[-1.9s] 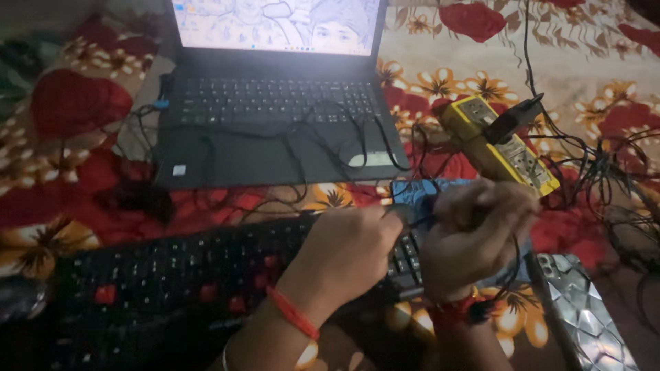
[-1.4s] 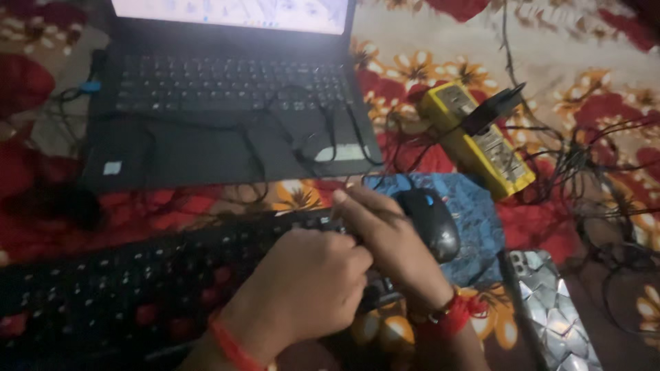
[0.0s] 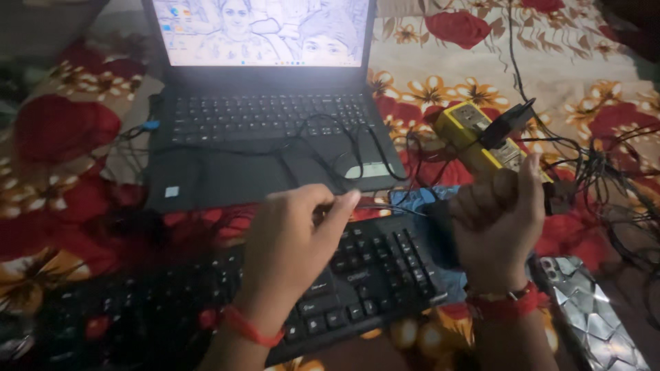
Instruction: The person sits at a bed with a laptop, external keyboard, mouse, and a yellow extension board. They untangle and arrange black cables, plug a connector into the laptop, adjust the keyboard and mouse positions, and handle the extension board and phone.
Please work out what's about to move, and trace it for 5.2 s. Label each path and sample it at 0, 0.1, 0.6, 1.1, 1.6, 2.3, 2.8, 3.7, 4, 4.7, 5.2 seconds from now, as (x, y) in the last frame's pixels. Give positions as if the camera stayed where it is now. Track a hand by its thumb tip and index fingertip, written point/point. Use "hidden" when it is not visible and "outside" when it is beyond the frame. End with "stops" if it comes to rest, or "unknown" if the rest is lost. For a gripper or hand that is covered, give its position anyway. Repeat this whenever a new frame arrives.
black USB mouse cable: (404, 209) (396, 214) (302, 238) (345, 217) (371, 201) (400, 191) (409, 186) (387, 149) (399, 156) (400, 173) (392, 197)
left hand: (353, 194)/(332, 217) (351, 195)/(321, 227) (270, 163)/(248, 202) (331, 181)/(303, 215) (362, 194)/(346, 210) (354, 207)/(348, 204) (346, 205)/(340, 205) (327, 181)/(318, 185) (350, 191)/(341, 194) (369, 203)/(359, 200) (379, 217)/(375, 209)
right hand: (540, 156)/(513, 210) (534, 157)/(506, 213) (367, 226)/(383, 270) (355, 214)/(345, 203) (372, 223)/(361, 200) (450, 170)/(452, 179) (513, 159)/(512, 171) (505, 161)/(491, 173) (423, 181)/(408, 198) (388, 195)/(367, 188) (405, 190)/(386, 200)

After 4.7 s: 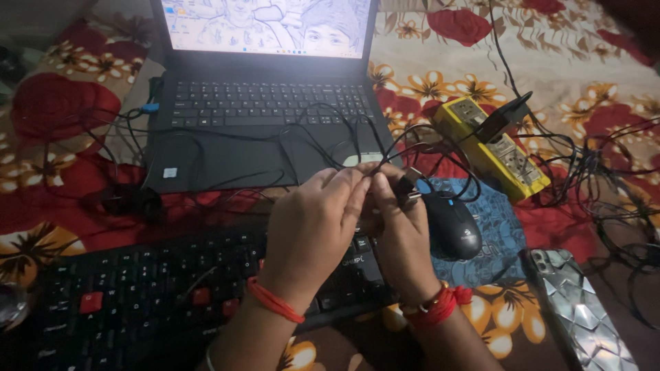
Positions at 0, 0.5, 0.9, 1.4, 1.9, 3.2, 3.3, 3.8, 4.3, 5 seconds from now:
black USB mouse cable: (397, 155) (389, 180) (388, 188) (420, 189) (431, 185) (361, 193) (363, 197) (361, 195) (365, 209) (361, 224)
left hand: (366, 182)/(356, 180) (375, 197)/(371, 191) (373, 199)/(366, 197) (381, 201)/(359, 212) (369, 200)/(352, 205) (325, 159)/(312, 180) (332, 161)/(311, 185) (342, 169)/(330, 174) (350, 178)/(330, 182) (354, 186)/(321, 195)
right hand: (384, 177)/(364, 171) (401, 173)/(383, 183) (435, 161)/(417, 172) (511, 156)/(494, 168) (548, 157)/(534, 167) (445, 158)/(445, 166) (417, 163)/(411, 179) (367, 201)/(357, 208) (344, 220)/(338, 218) (339, 223)/(349, 245)

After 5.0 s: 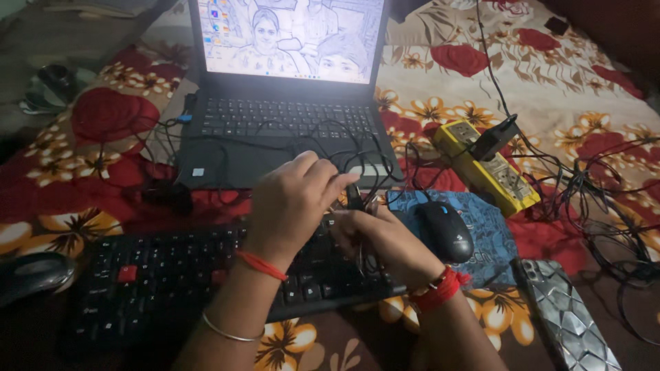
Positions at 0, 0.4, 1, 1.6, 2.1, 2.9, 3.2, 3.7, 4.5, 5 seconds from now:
black USB mouse cable: (359, 211) (351, 213) (349, 168) (326, 173) (379, 177) (337, 123) (342, 137) (355, 142) (360, 174) (365, 164)
left hand: (354, 178)/(327, 183) (355, 187)/(320, 192) (254, 129)/(228, 150) (215, 137)/(194, 155) (362, 184)/(364, 164) (295, 150)/(290, 154) (310, 158)/(302, 166) (303, 163)/(299, 169) (346, 179)/(352, 144) (340, 167)/(351, 166)
right hand: (341, 213)/(349, 231) (332, 229)/(342, 250) (436, 159)/(424, 169) (434, 163)/(429, 169) (389, 172)/(385, 181) (427, 165)/(439, 151) (405, 179)/(420, 135) (398, 175)/(391, 184) (363, 187)/(363, 202) (388, 177)/(380, 169)

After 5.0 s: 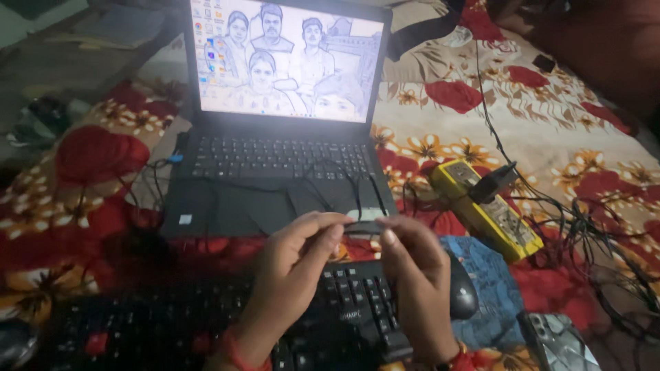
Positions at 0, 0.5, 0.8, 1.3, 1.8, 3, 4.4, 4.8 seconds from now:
black USB mouse cable: (363, 225) (354, 227) (367, 238) (368, 230) (368, 221) (380, 240) (371, 232) (372, 235)
left hand: (336, 231)/(348, 228) (328, 227)/(343, 215) (352, 249)/(353, 247) (334, 243)/(333, 244) (327, 232)/(320, 234) (366, 257)/(360, 244) (352, 244)/(353, 242) (353, 248)/(353, 241)
right hand: (388, 239)/(380, 228) (372, 243)/(360, 237) (395, 236)/(386, 230) (411, 223)/(403, 224) (422, 220)/(416, 214) (420, 233)/(398, 223) (375, 241)/(367, 228) (371, 242)/(365, 235)

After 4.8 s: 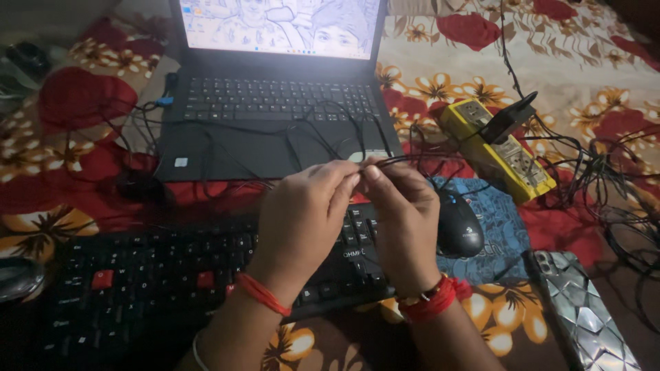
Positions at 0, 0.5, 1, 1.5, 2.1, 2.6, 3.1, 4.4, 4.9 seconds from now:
black USB mouse cable: (376, 165) (372, 168) (377, 168) (387, 168) (375, 166) (372, 167) (374, 159) (395, 163) (368, 177)
left hand: (355, 176)/(355, 170) (353, 175)/(348, 180) (357, 190)/(358, 175) (343, 187)/(360, 173) (343, 179)/(359, 160) (347, 182)/(348, 169) (341, 165)/(332, 167) (340, 177)/(332, 180) (353, 189)/(345, 187)
right hand: (375, 174)/(369, 167) (387, 167)/(382, 164) (405, 163)/(399, 159) (423, 158)/(421, 150) (373, 175)/(368, 157) (388, 171)/(383, 161) (429, 158)/(428, 148) (474, 155)/(471, 153) (388, 170)/(376, 168)

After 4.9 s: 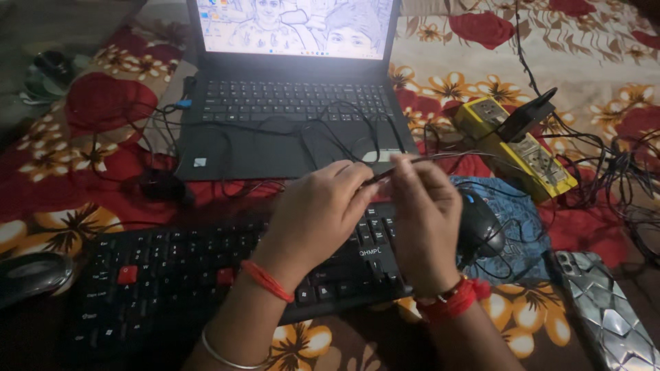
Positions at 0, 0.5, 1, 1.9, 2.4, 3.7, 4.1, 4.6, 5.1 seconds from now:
black USB mouse cable: (387, 174) (408, 159) (348, 156) (363, 141) (365, 182) (396, 173) (433, 200) (464, 210) (463, 211)
black and silver mouse: (31, 276) (31, 276) (31, 276) (31, 276) (58, 264) (187, 204) (235, 221) (257, 231) (255, 231)
left hand: (371, 185)/(363, 184) (357, 174)/(348, 169) (292, 149)/(293, 146) (309, 137)/(302, 144) (339, 188)/(343, 181) (328, 183)/(329, 145) (336, 220)/(351, 202) (374, 232)/(372, 225) (368, 233)/(365, 226)
right hand: (406, 166)/(393, 165) (478, 150)/(471, 149) (420, 160)/(411, 159) (363, 245)/(358, 206) (398, 175)/(373, 175) (495, 143)/(480, 131) (595, 135)/(585, 118) (611, 145)/(607, 135) (609, 146)/(604, 137)

